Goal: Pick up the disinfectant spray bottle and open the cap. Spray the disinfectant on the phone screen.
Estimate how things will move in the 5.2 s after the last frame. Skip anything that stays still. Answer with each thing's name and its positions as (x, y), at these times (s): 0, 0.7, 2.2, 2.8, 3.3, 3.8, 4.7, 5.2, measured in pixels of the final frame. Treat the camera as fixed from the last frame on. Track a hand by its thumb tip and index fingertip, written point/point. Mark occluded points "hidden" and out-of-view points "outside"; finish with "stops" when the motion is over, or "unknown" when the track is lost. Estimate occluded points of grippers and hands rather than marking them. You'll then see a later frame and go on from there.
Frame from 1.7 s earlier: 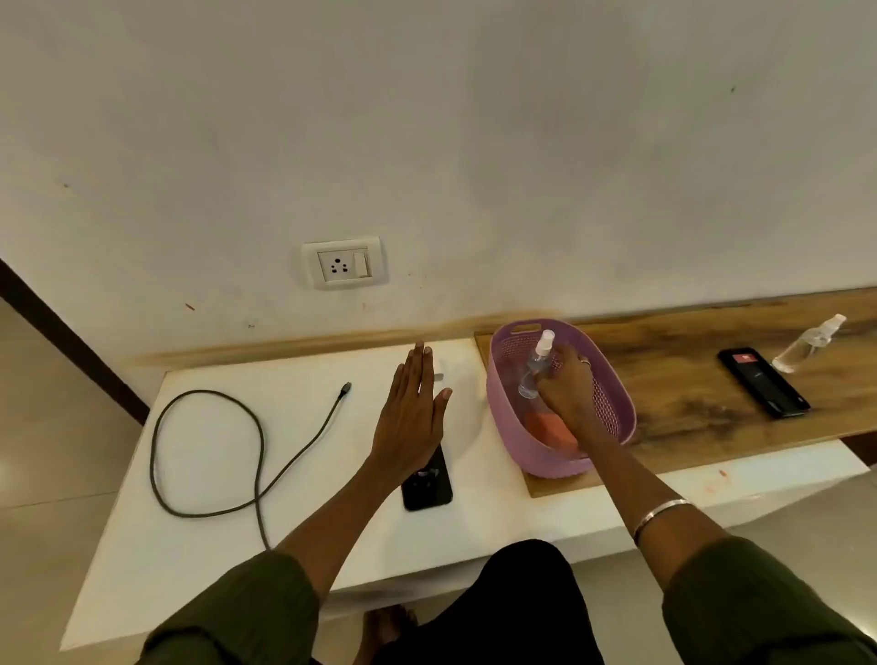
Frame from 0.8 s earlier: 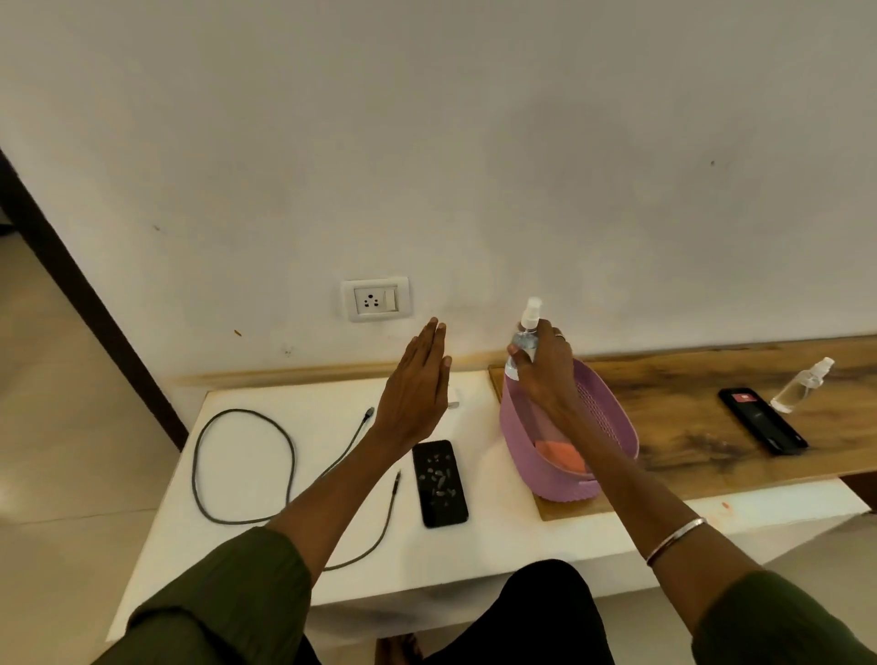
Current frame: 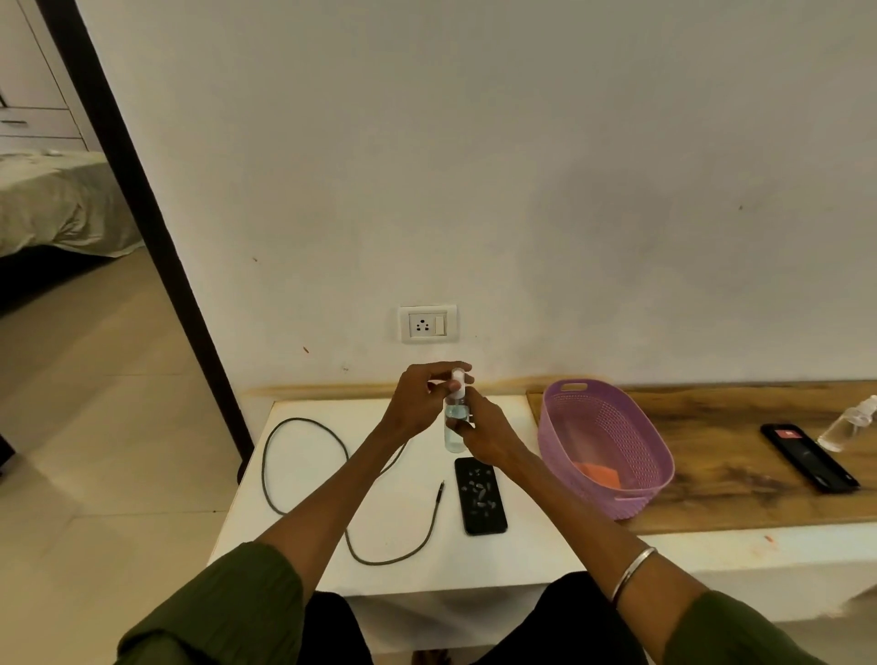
clear spray bottle with bluish liquid: (456, 414) (462, 402) (558, 405) (550, 405) (518, 415) (516, 456) (529, 485) (533, 470)
left hand: (454, 379)/(466, 370) (466, 367)/(463, 370) (523, 477)/(518, 474) (512, 462)/(492, 438) (477, 496)/(445, 444) (470, 533)/(447, 450) (477, 536)/(461, 452) (478, 537)/(461, 452)
right hand: (450, 417)/(454, 397) (448, 413)/(462, 388) (547, 407)/(561, 393) (537, 408)/(560, 382) (510, 409)/(532, 364) (499, 449)/(507, 418) (515, 481)/(518, 451) (517, 465)/(533, 442)

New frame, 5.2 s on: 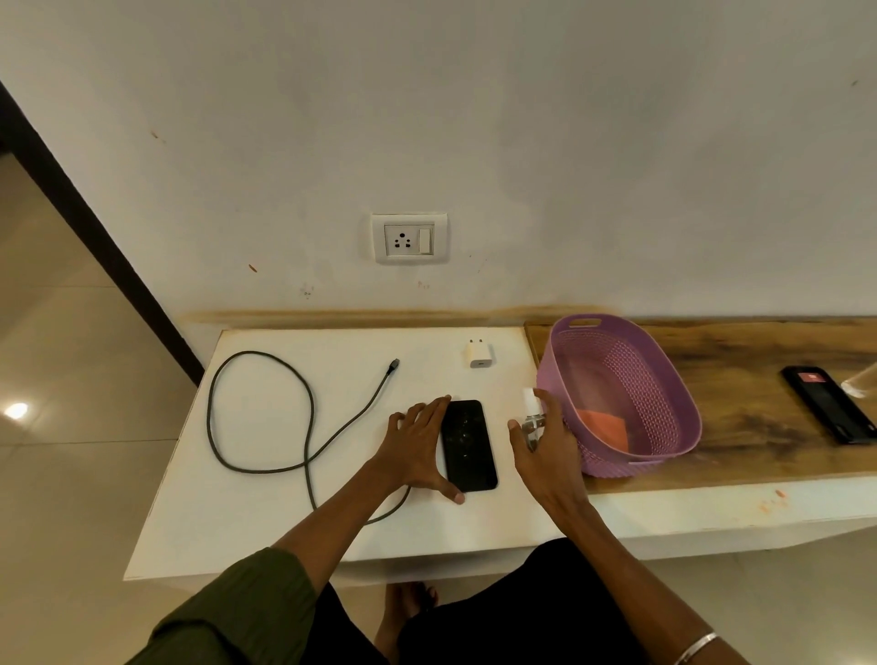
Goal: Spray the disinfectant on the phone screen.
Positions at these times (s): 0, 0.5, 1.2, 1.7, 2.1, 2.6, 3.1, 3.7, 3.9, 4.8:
clear spray bottle with bluish liquid: (533, 425) (542, 398) (585, 371) (551, 376) (508, 373) (455, 384) (448, 376) (433, 404) (430, 404) (450, 388)
small clear bottle cap: hidden hidden hidden hidden (478, 330) (446, 329) (446, 335) (426, 343) (428, 339) (445, 324)
left hand: (464, 496)/(447, 397) (495, 446)/(482, 402) (525, 419)/(530, 412) (499, 361)/(508, 345) (475, 336)/(485, 315) (443, 337)/(452, 315) (442, 345)/(453, 333) (422, 353)/(437, 347) (420, 344)/(441, 348) (449, 328)/(455, 312)
right hand: (514, 419)/(535, 391) (527, 385)/(540, 364) (570, 361)/(585, 340) (529, 369)/(549, 345) (482, 369)/(501, 346) (430, 379)/(448, 356) (419, 380)/(433, 363) (421, 380)/(414, 375) (419, 370)/(410, 355) (432, 359)/(427, 341)

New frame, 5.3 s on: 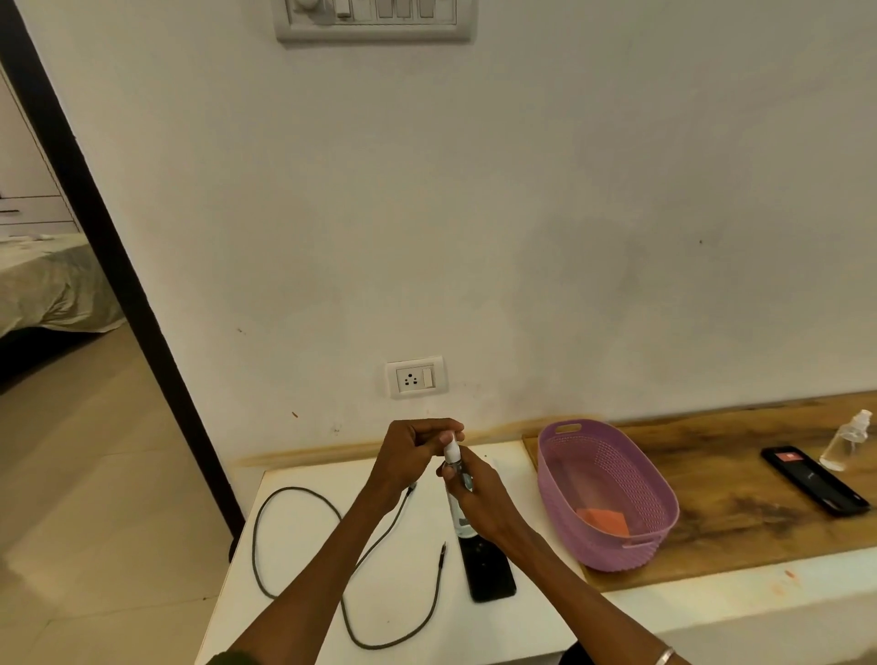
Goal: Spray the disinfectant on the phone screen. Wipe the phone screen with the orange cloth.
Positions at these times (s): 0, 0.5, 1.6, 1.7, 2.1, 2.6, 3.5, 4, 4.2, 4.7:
clear spray bottle with bluish liquid: (459, 488) (528, 425) (574, 459) stops
small clear bottle cap: (449, 440) (532, 391) (578, 434) stops
orange cloth: (603, 521) (603, 521) (603, 521) (603, 521) (597, 517) (593, 476) (477, 520) (477, 517) (474, 517) (467, 532)
left hand: (448, 435)/(458, 427) (447, 454)/(453, 444) (466, 544)/(452, 509) (465, 546)/(450, 507) (473, 598)/(441, 512) (480, 604)/(448, 512) (488, 598)/(452, 497) stops
right hand: (444, 466)/(442, 459) (519, 417)/(521, 409) (570, 462)/(576, 450) (576, 471)/(582, 454) (597, 511)/(600, 499) (614, 481)/(609, 487) (474, 547)/(476, 520) (476, 530)/(484, 514) (481, 530)/(483, 523) (471, 552)/(475, 541)

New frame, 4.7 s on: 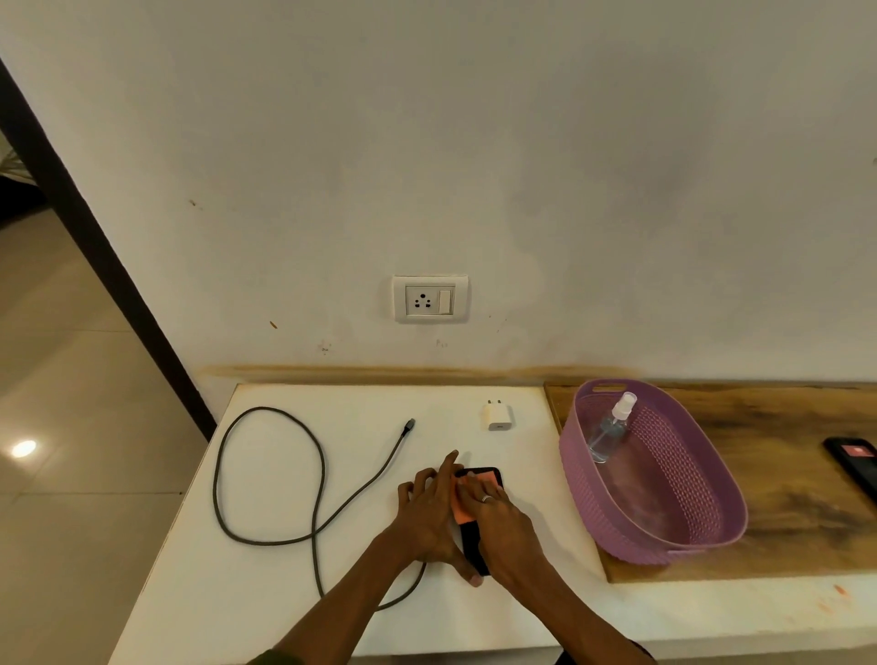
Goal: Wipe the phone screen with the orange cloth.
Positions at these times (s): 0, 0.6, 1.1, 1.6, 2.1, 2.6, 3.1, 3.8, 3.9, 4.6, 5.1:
orange cloth: (471, 496) (498, 497) (509, 560) (479, 541) (471, 501) (473, 529) (481, 538) (484, 484) (478, 493) (486, 545) (502, 546)
right hand: (471, 513)/(475, 498) (481, 526)/(495, 493) (532, 603)/(500, 532) (478, 575)/(467, 510) (453, 526)/(466, 477) (459, 582)/(456, 516) (475, 594)/(475, 513) (466, 518)/(480, 471) (464, 517)/(474, 482) (494, 576)/(475, 540) (527, 653)/(495, 547)

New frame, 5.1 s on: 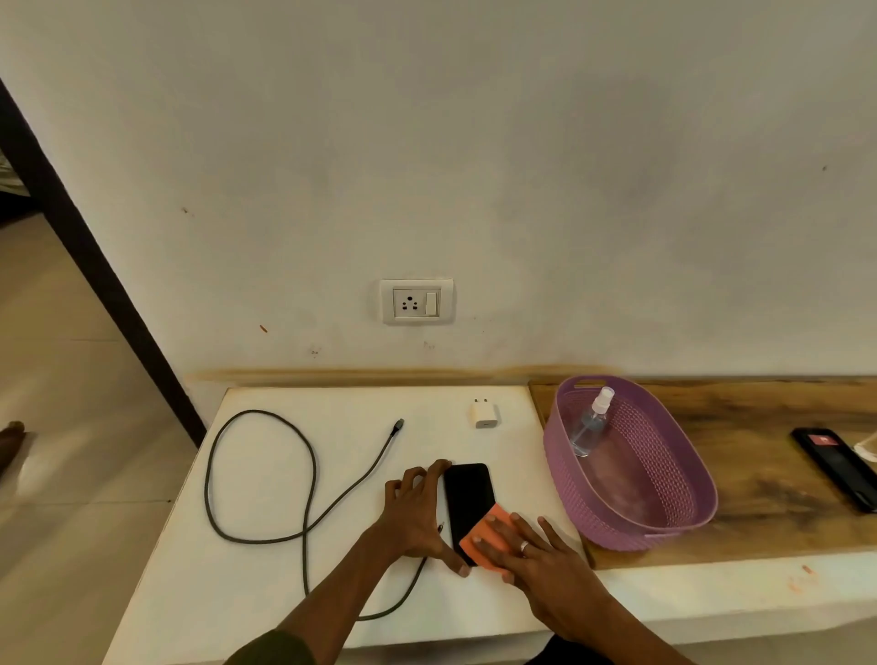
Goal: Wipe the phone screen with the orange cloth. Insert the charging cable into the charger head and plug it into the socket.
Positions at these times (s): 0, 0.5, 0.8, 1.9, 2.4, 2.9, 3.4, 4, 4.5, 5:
orange cloth: (489, 537) (484, 491) (473, 463) (619, 411) (636, 465) (625, 489) (623, 498) stops
black charging cable: (306, 517) (306, 517) (306, 517) (306, 517) (306, 517) (306, 517) (306, 517) (306, 517) (306, 517) (310, 483)
left hand: (469, 568)/(449, 462) (469, 568)/(449, 463) (471, 567)/(446, 463) (474, 573)/(444, 442) (462, 583)/(435, 451) (463, 575)/(430, 454) (462, 574)/(430, 455) (393, 520)/(374, 469) (370, 468)/(366, 442) (385, 443)/(382, 428)
right hand: (515, 640)/(483, 539) (489, 518)/(481, 479) (472, 482)/(470, 445) (647, 411)/(638, 415) (651, 448)/(654, 466) (641, 468)/(640, 463) (650, 469)/(644, 466) (595, 413)/(580, 407) (489, 425)/(481, 413) (487, 427)/(480, 401)

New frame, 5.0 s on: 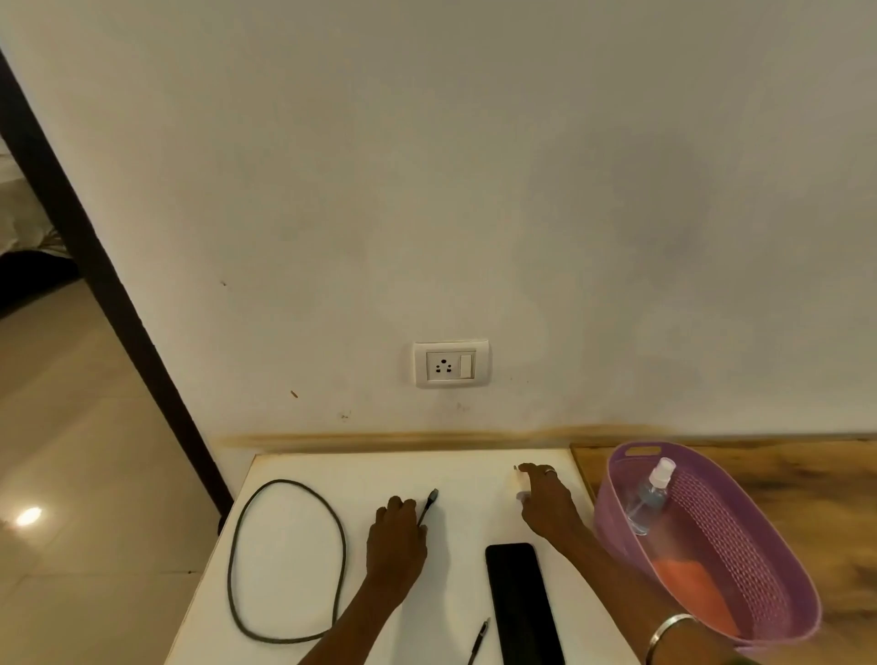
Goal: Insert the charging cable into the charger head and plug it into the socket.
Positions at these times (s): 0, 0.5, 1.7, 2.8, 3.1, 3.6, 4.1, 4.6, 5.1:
white charger head: (522, 483) (525, 498) (525, 487) (525, 474) (524, 470) (521, 461) (505, 456) (479, 428) (445, 392)
black charging cable: (341, 569) (340, 567) (283, 600) (263, 634) (287, 630) (293, 632) (316, 664) (357, 597) (419, 501)
left hand: (420, 518)/(415, 500) (412, 512)/(422, 497) (485, 502)/(496, 481) (478, 486)/(486, 475) (474, 477)/(478, 469) (475, 478)/(479, 470) (479, 442)/(471, 475) (474, 425)/(469, 450) (450, 393)/(446, 411)
right hand: (530, 499)/(521, 469) (516, 510)/(531, 486) (500, 518)/(506, 480) (507, 507)/(509, 462) (505, 499)/(507, 456) (508, 494)/(512, 442) (493, 495)/(500, 423) (517, 500)/(523, 435) (532, 505)/(519, 489)

